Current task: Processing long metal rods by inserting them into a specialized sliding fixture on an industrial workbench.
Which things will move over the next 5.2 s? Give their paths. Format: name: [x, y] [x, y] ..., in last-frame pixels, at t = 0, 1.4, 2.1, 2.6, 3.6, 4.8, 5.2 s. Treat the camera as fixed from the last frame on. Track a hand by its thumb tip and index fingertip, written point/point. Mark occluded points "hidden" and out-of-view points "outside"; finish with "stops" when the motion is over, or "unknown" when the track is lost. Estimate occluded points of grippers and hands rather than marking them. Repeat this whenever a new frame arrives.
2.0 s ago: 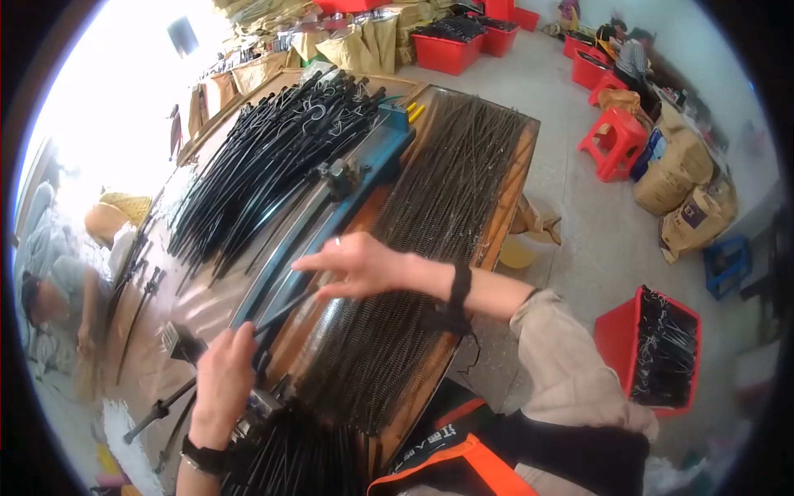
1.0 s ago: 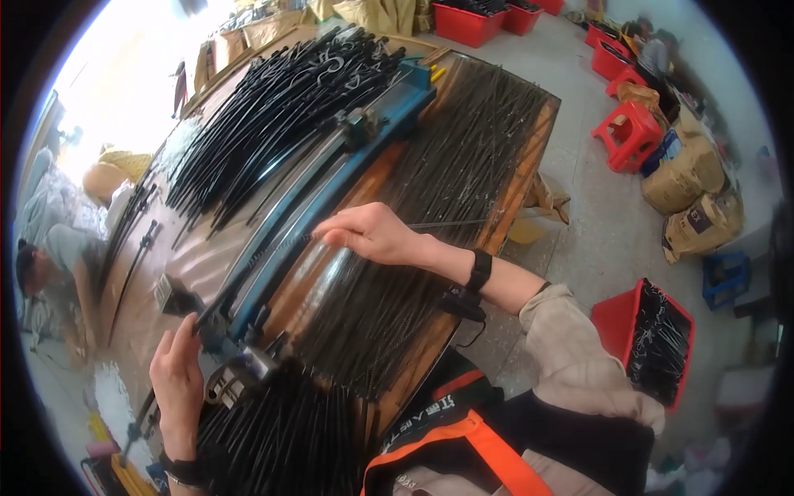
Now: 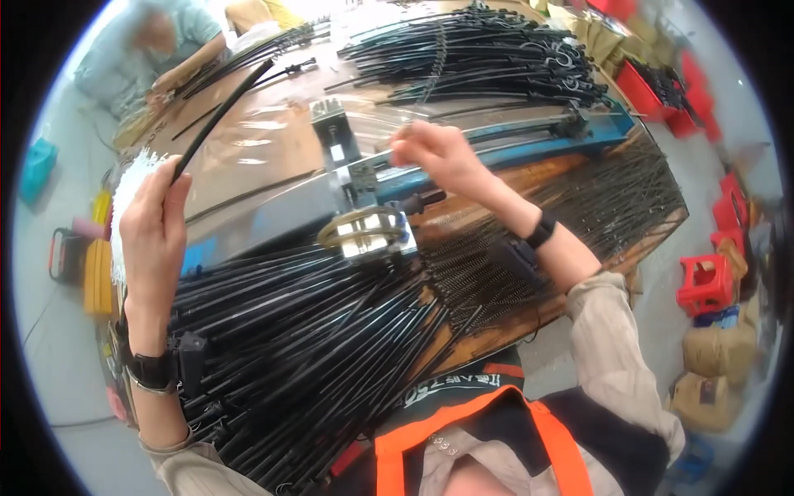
black umbrella shaft: [159, 198] [232, 218] [263, 200] [269, 206] hidden hidden hidden
black umbrella shaft: hidden hidden hidden hidden [372, 411] [378, 385] [355, 355]
long coil spring: [428, 37] [461, 134] [414, 143] hidden hidden hidden hidden
long coil spring: hidden hidden hidden hidden [543, 290] hidden [551, 266]
metal sliding carriage: [571, 124] [569, 124] [467, 140] [570, 123] stops
left hand: [175, 178]/[172, 161] [310, 179]/[295, 187] [310, 180]/[300, 185] [305, 185]/[302, 188] [380, 383]/[378, 380] [399, 376]/[400, 356] [369, 349]/[378, 324]
right hand: [393, 145]/[390, 143] [526, 121]/[529, 119] [470, 186]/[458, 167] [438, 207]/[428, 198] [482, 322]/[481, 316] [453, 312]/[441, 294] [527, 282]/[528, 274]

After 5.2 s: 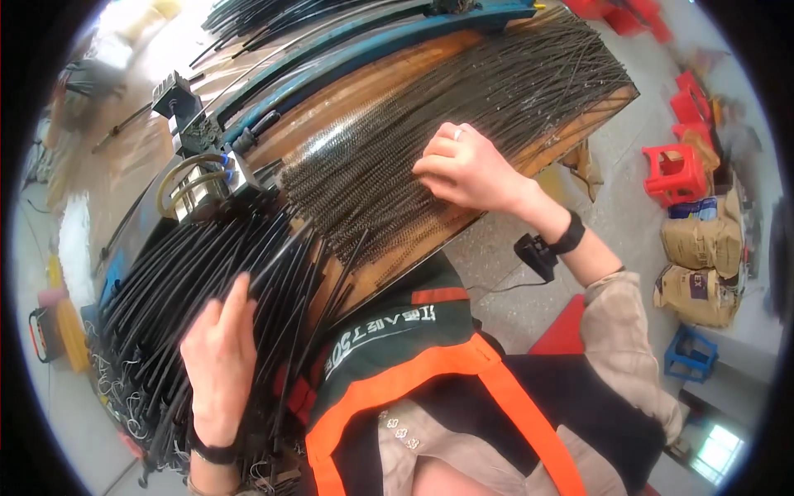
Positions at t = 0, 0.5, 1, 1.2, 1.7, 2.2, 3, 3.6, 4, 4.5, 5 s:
black umbrella shaft: [230, 316] [227, 297] [222, 293] [218, 292] [218, 238] [215, 127] [163, 177] [68, 246] [96, 295] [106, 287] [154, 208]
long coil spring: [453, 155] [445, 171] [428, 163] [430, 168] [474, 138] [478, 48] [382, 55] outside [112, 56] [257, 63] [330, 49]
left hand: [245, 306]/[243, 276] [249, 278]/[249, 254] [240, 279]/[240, 251] [237, 279]/[240, 248] [246, 227]/[262, 199] [262, 95]/[286, 73] [171, 149]/[191, 113] [55, 226]/[50, 216] [76, 283]/[70, 273] [95, 264]/[91, 255] [170, 160]/[169, 169]
right hand: [427, 182]/[423, 171] [405, 216]/[386, 208] [353, 223]/[326, 198] [330, 209]/[324, 188] [337, 194]/[331, 162] [446, 48]/[452, 23] [343, 78]/[333, 47] [237, 83]/[237, 83] [160, 140]/[160, 133] [297, 39]/[292, 42] [399, 9]/[402, 7]

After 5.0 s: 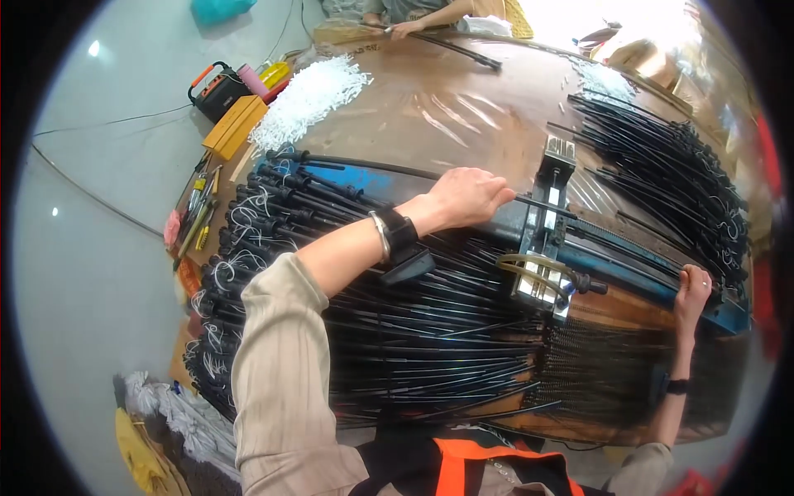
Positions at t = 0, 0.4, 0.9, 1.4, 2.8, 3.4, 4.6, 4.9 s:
black umbrella shaft: [428, 177] [435, 179] [441, 182] [449, 194] [418, 155] stops
black umbrella shaft: hidden hidden hidden hidden [425, 325] [443, 301] [474, 310] [563, 237]
long coil spring: [633, 246] [638, 245] [588, 222] hidden hidden hidden hidden hidden
long coil spring: hidden hidden hidden hidden [624, 351] [631, 361] [628, 372] [676, 340]
metal sliding carriage: [705, 293] [708, 292] [613, 241] [712, 295] stops
left hand: [510, 198]/[495, 195] [519, 199]/[503, 201] [506, 193]/[492, 193] [502, 193]/[492, 193] [478, 342]/[486, 333] [468, 311]/[484, 300] [494, 328]/[521, 319] [564, 263]/[590, 260]
right hand: [685, 271]/[687, 271] [685, 270]/[686, 270] [631, 295]/[633, 279] [583, 294]/[585, 280] [570, 339]/[562, 328] [605, 355]/[607, 343] [574, 347]/[586, 329] [651, 331]/[670, 319]

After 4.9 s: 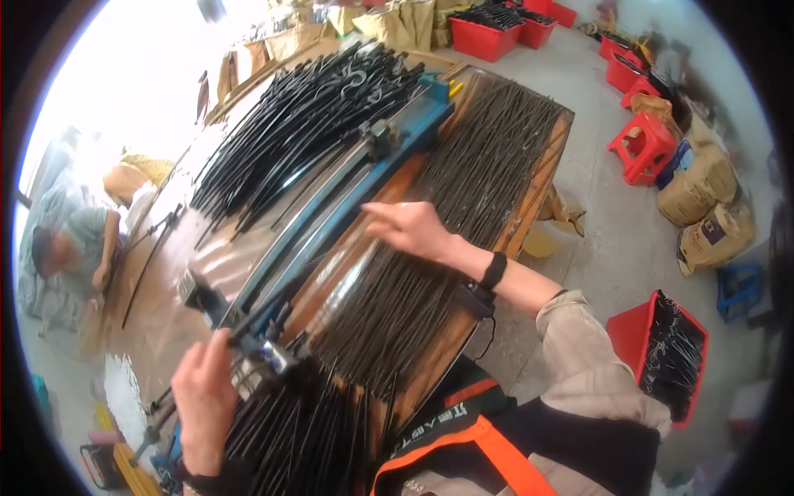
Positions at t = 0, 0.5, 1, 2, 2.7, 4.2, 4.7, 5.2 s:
black umbrella shaft: [211, 360] [245, 300] [208, 330] [128, 389] [170, 446] [206, 370] [211, 376] [205, 356]
long coil spring: [385, 217] [413, 173] [352, 228] [243, 189] [139, 254] [302, 221] [251, 294] hidden
metal sliding carriage: [378, 139] [378, 139] [378, 139] [378, 139] [378, 139] [392, 133] [276, 271] [379, 141]
left hand: [237, 358]/[238, 336] [276, 285]/[283, 262] [227, 319]/[230, 289] [126, 393]/[117, 381] [157, 445]/[149, 436] [215, 347]/[213, 347] [210, 349]/[209, 356] [208, 347]/[206, 349]
right hand: [360, 252]/[354, 226] [393, 185]/[390, 163] [343, 253]/[334, 224] [297, 258]/[294, 251] [209, 333]/[209, 327] [346, 172]/[342, 167] [323, 287]/[304, 276] [299, 315]/[291, 302]

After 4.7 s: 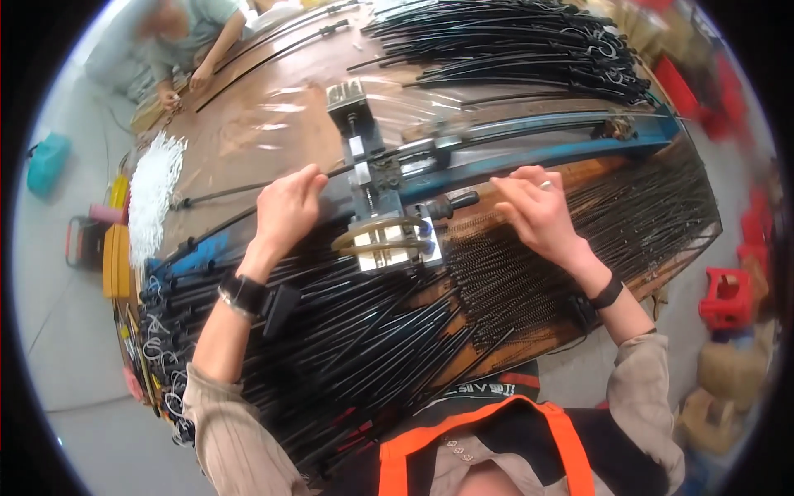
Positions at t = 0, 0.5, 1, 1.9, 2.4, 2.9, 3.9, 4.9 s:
black umbrella shaft: [279, 202] [286, 178] [252, 186] [234, 190] stops
black umbrella shaft: hidden hidden hidden [310, 310] [328, 312] [359, 183] [379, 154] [320, 214]
long coil spring: hidden hidden hidden [568, 222] [596, 245] [636, 206] [599, 183] [568, 222]
metal sliding carriage: [444, 146] [621, 125] stops
left hand: [322, 177]/[312, 183] [320, 173]/[314, 175] [285, 217]/[280, 214] [353, 311]/[357, 294] [390, 308]/[397, 283] [429, 190]/[446, 176] [382, 166]/[413, 143] [332, 219]/[372, 187]
right hand: [505, 202]/[498, 179] [464, 210]/[463, 192] [488, 272]/[498, 256] [476, 258]/[473, 257] [505, 266]/[486, 254] [571, 197]/[588, 160] [571, 181]/[563, 171] [526, 218]/[522, 213]

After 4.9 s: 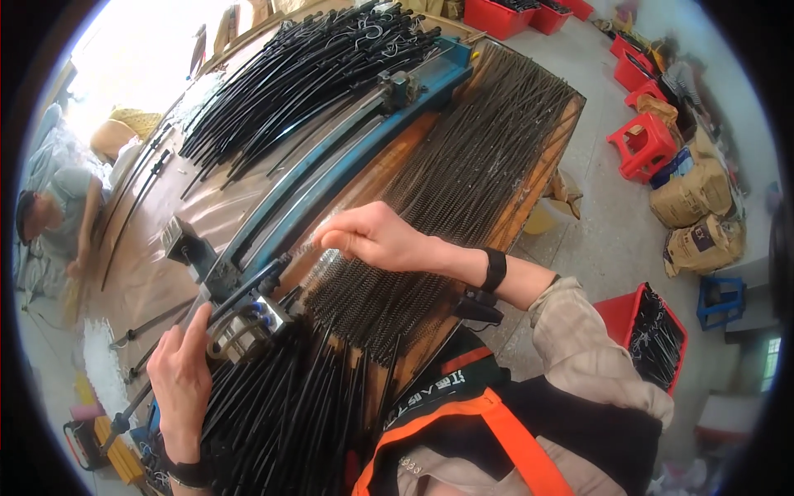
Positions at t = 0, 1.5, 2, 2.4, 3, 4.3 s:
black umbrella shaft: [186, 341] [117, 422] [135, 418] [168, 355] [175, 350] [147, 339]
long coil spring: [366, 223] [144, 168] [251, 203] [305, 168] [314, 163] hidden
left hand: [198, 339]/[204, 303] [121, 416]/[111, 404] [139, 404]/[132, 395] [194, 308]/[190, 310] [201, 297]/[200, 301] [161, 322]/[157, 318]
right hand: [320, 250]/[323, 245] [190, 283]/[188, 279] [251, 203]/[253, 207] [358, 118]/[359, 117] [363, 115]/[362, 112] [348, 305]/[335, 293]

